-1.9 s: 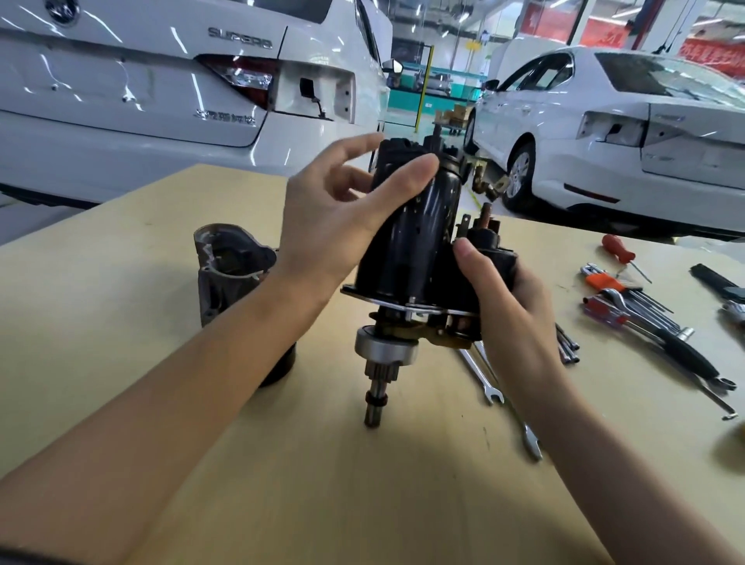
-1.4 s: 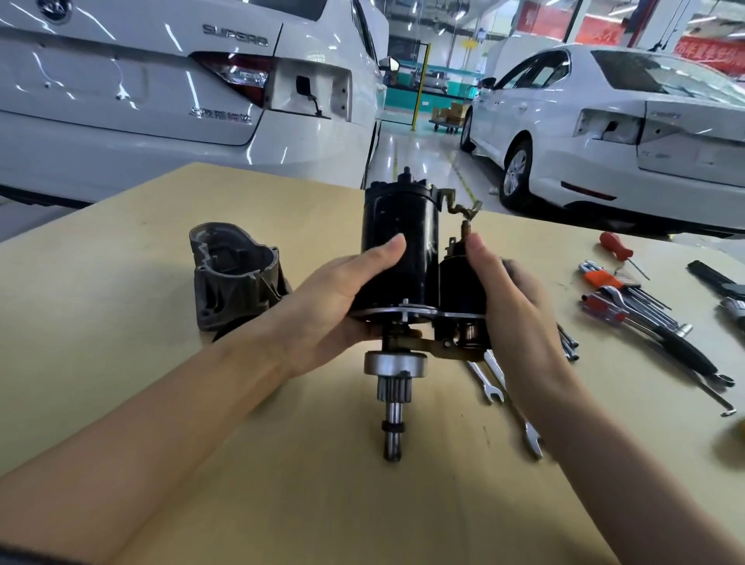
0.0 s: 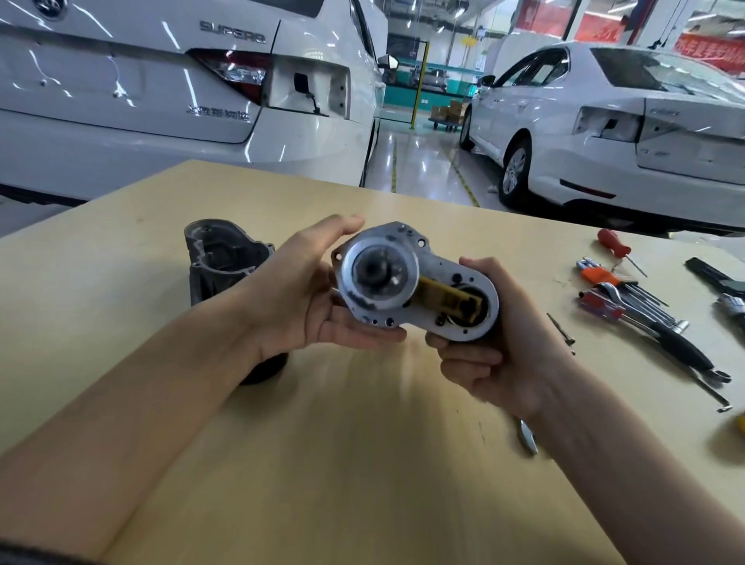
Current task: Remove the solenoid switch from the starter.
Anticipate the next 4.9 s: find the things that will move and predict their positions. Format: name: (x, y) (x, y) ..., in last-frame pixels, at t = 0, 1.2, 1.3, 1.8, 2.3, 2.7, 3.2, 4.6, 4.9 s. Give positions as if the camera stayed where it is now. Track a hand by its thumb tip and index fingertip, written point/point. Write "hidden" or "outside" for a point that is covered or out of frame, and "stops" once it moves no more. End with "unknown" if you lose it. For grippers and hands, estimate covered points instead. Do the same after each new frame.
starter motor with solenoid: (402, 285) (369, 284) (359, 285) (363, 282) (369, 281) (367, 283) (365, 285) (357, 277) (365, 275)
stubby screwdriver with clear red-purple handle: (602, 306) (602, 306) (602, 306) (602, 306) (586, 301) (578, 298) (514, 216) (410, 304) (430, 285)
left hand: (376, 223)/(406, 285) (395, 273)/(353, 277) (388, 272)/(349, 277) (391, 286)/(376, 275) (402, 289)/(372, 268) (399, 291)/(371, 267) (397, 289)/(373, 261) (392, 275)/(358, 231) (392, 274)/(365, 222)
right hand: (452, 268)/(452, 311) (402, 314)/(391, 404) (398, 312)/(393, 406) (405, 308)/(436, 389) (603, 310)/(609, 308) (585, 305)/(601, 311) (523, 216)/(510, 198) (410, 311)/(402, 231) (432, 293)/(431, 216)

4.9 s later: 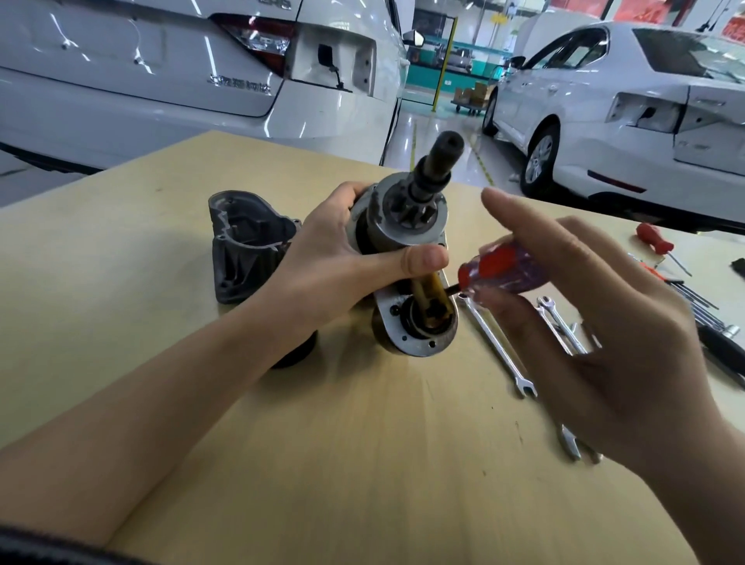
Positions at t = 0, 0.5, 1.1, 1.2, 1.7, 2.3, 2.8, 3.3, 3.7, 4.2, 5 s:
starter motor with solenoid: (404, 256) (405, 257) (411, 255) (411, 255) (409, 255) (409, 252) (411, 254) (412, 253) (413, 253) (414, 252) (448, 262)
stubby screwdriver with clear red-purple handle: (498, 270) (518, 265) (487, 310) (485, 310) (472, 296) (467, 282) (602, 214) (544, 328) (543, 350) stops
left hand: (440, 256)/(404, 199) (445, 263)/(400, 199) (443, 259)/(404, 197) (442, 260)/(405, 198) (447, 259)/(404, 195) (447, 257)/(401, 196) (446, 259)/(404, 198) (438, 259)/(404, 199) (441, 258)/(405, 198) (445, 260)/(408, 194) (494, 270)/(442, 206)
right hand: (486, 280)/(496, 191) (446, 286)/(490, 256) (445, 326)/(458, 280) (446, 324)/(457, 281) (430, 284)/(425, 289) (407, 306)/(447, 282) (601, 184)/(603, 224) (530, 334)/(560, 339) (606, 274)/(599, 297) (610, 304)/(606, 303) (668, 345)/(676, 341)

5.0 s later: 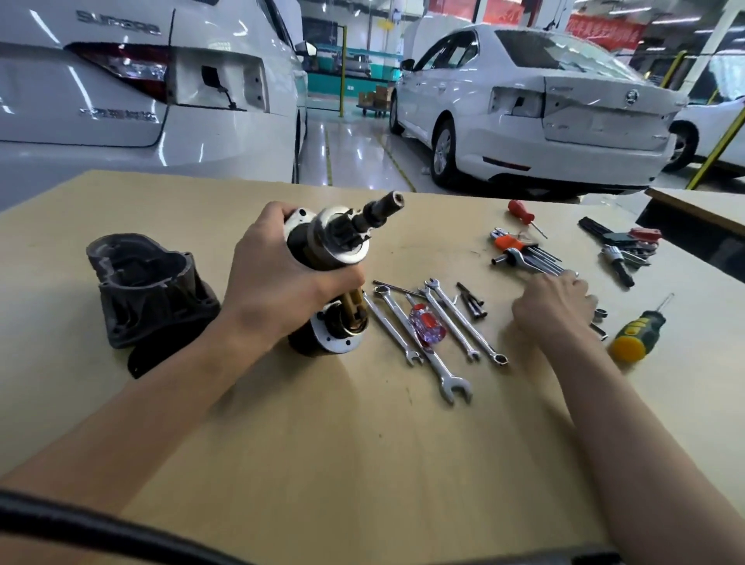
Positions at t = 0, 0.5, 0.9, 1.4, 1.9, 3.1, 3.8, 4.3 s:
starter motor with solenoid: (327, 268) (354, 275) (353, 275) (291, 282) (270, 277) (275, 278) (277, 277) (271, 279)
silver L-shaped hex key: (597, 330) (578, 338) (563, 344) (468, 239) (357, 272) (351, 266) (329, 245) (303, 244)
left hand: (363, 268)/(316, 220) (391, 281)/(343, 219) (391, 283)/(348, 225) (325, 281)/(288, 227) (289, 271)/(263, 258) (297, 270)/(266, 254) (300, 273)/(271, 240) (294, 270)/(269, 237)
right hand: (530, 299)/(538, 294) (559, 299)/(554, 288) (552, 288)/(548, 281) (473, 226)/(464, 230) (382, 249)/(375, 256) (375, 242)/(369, 252) (348, 222)/(343, 228) (313, 218)/(309, 225)

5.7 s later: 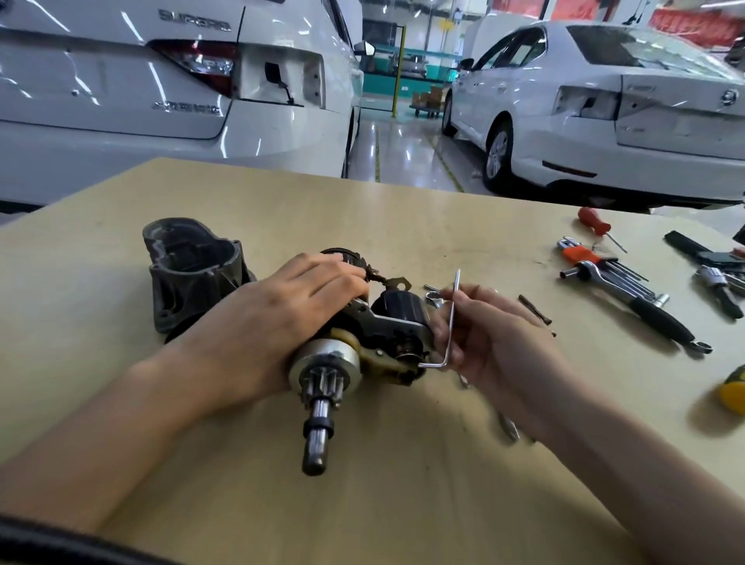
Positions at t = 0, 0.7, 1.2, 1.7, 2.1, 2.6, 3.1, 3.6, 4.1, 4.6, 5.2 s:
starter motor with solenoid: (355, 328) (331, 318) (344, 323) (341, 322) (338, 318) (337, 319) (337, 318) (342, 316) (308, 323) stops
silver L-shaped hex key: (451, 322) (457, 313) (441, 318) (427, 335) (421, 337) (419, 340) (418, 337) (440, 315) (313, 279) (442, 320) (441, 334)
left hand: (315, 347)/(359, 295) (277, 303)/(360, 248) (419, 334)/(405, 334) (367, 332)/(394, 294) (355, 328)/(395, 298) (354, 327)/(397, 299) (385, 337)/(403, 304) (399, 343)/(400, 305) (238, 194)/(306, 216) (245, 199)/(306, 219) (248, 201)/(307, 221)
right hand: (446, 294)/(435, 298) (471, 312)/(468, 302) (437, 337)/(430, 312) (442, 340)/(433, 344) (436, 341)/(418, 341) (433, 341)/(415, 341) (428, 341)/(415, 341) (454, 327)/(447, 306) (325, 294)/(308, 293) (457, 320)/(446, 313) (455, 337)/(443, 331)

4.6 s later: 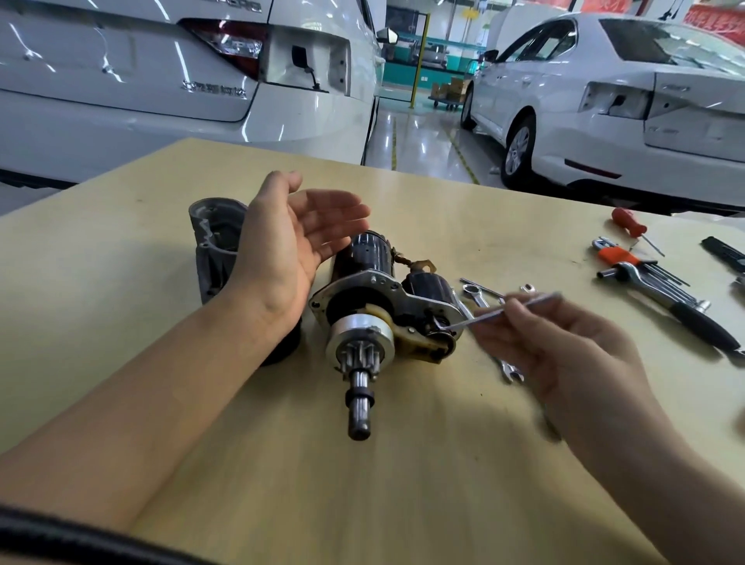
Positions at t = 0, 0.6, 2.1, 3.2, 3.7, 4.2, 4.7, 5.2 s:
silver L-shaped hex key: (495, 312) (491, 327) (397, 263) (490, 325) (483, 333) (484, 333) (484, 330) (459, 373)
left hand: (299, 180)/(360, 203) (301, 183)/(360, 205) (305, 185)/(361, 211) (385, 243)/(411, 253) stops
right hand: (512, 312)/(498, 305) (507, 330)/(490, 324) (396, 261)/(386, 273) (487, 323)/(492, 314) (480, 333)/(489, 325) (480, 334)/(488, 326) (483, 324)/(480, 318) (453, 368)/(419, 379)

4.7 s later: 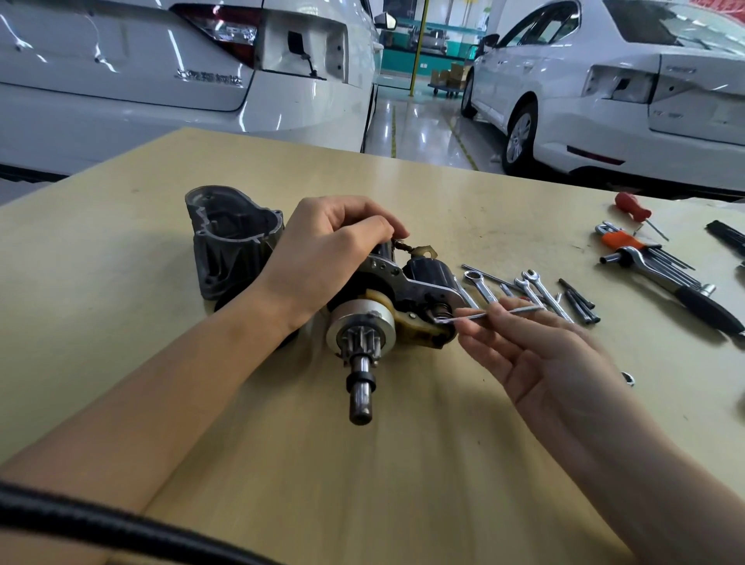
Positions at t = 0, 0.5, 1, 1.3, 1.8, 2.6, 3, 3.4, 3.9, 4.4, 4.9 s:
silver L-shaped hex key: (487, 315) (461, 357) (456, 356) (451, 357) (455, 356) hidden hidden hidden (445, 320) (456, 349) (451, 354)
left hand: (380, 230)/(408, 241) (381, 229)/(409, 240) (383, 234)/(409, 244) (383, 236)/(408, 247) (384, 236)/(409, 247) (536, 438)/(526, 423) (519, 401)/(484, 403) (512, 387)/(497, 395) (470, 429)/(455, 431) (439, 343)/(472, 414) (473, 382)/(436, 417)
right hand: (485, 309)/(482, 303) (455, 352)/(421, 364) (453, 350)/(432, 363) (445, 343)/(435, 362) (449, 338)/(445, 360) (467, 385)/(459, 396) (480, 405)/(461, 392) (490, 392)/(503, 390) (458, 355)/(456, 355) (453, 341)/(431, 359) (441, 339)/(447, 371)

